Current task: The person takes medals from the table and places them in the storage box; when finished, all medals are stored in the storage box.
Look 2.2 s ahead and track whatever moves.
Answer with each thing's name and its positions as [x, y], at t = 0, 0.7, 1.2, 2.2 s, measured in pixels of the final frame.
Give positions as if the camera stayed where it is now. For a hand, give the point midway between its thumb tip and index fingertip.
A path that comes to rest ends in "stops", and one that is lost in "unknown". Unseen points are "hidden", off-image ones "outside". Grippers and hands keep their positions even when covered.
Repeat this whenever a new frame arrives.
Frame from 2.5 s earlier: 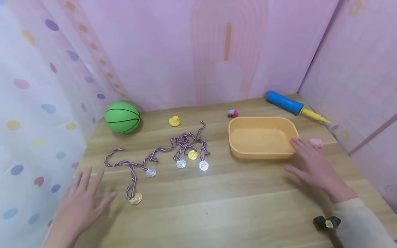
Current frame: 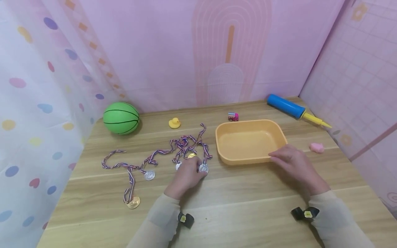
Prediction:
silver medal with striped ribbon: [203, 168] [199, 158] [196, 144] [216, 120]
left hand: [195, 169] [189, 159] [186, 142] [203, 120]

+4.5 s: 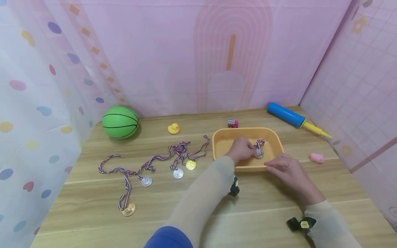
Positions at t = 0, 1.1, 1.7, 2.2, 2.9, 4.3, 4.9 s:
left hand: [247, 152] [246, 152] [242, 142] [195, 147] [173, 159] [182, 164] [180, 167]

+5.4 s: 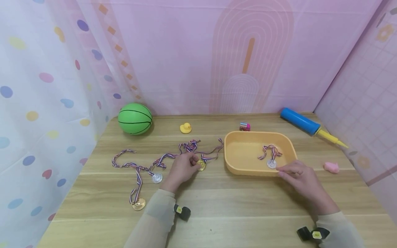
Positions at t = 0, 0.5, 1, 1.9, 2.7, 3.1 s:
gold medal with striped ribbon: [201, 165] [199, 163] [199, 160] [201, 154] [208, 140] [215, 134]
left hand: [190, 164] [190, 160] [188, 156] [189, 151] [194, 137] [202, 131]

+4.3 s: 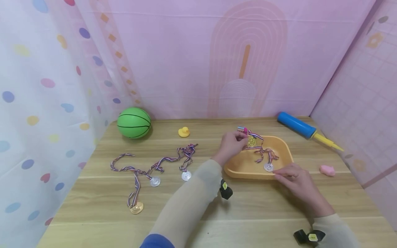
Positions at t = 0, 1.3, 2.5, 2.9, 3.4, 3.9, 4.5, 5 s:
gold medal with striped ribbon: [251, 142] [250, 153] stops
left hand: [238, 140] [235, 151] [239, 144] [217, 140] [185, 148] [174, 158] [176, 171] [176, 173]

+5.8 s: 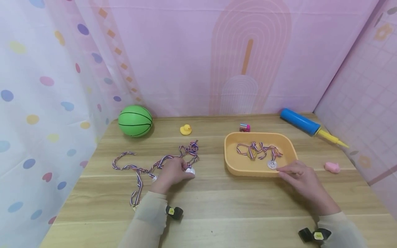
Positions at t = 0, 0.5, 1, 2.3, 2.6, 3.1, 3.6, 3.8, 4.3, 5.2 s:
silver medal with striped ribbon: [190, 172] [190, 170] [193, 165] [225, 141] [240, 139] [255, 142] [267, 152] [266, 154] [260, 162] [260, 165]
left hand: [182, 173] [182, 170] [182, 164] [211, 140] [226, 137] [241, 139] [253, 150] [252, 152] [247, 160] [246, 164]

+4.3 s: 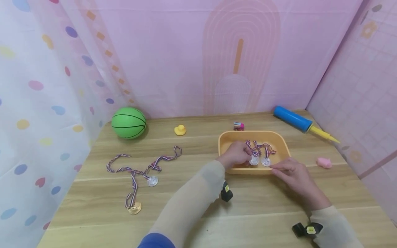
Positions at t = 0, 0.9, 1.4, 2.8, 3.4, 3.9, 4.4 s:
left hand: [241, 158] [240, 162] [237, 158] [136, 173] [127, 200] [129, 204] [129, 206]

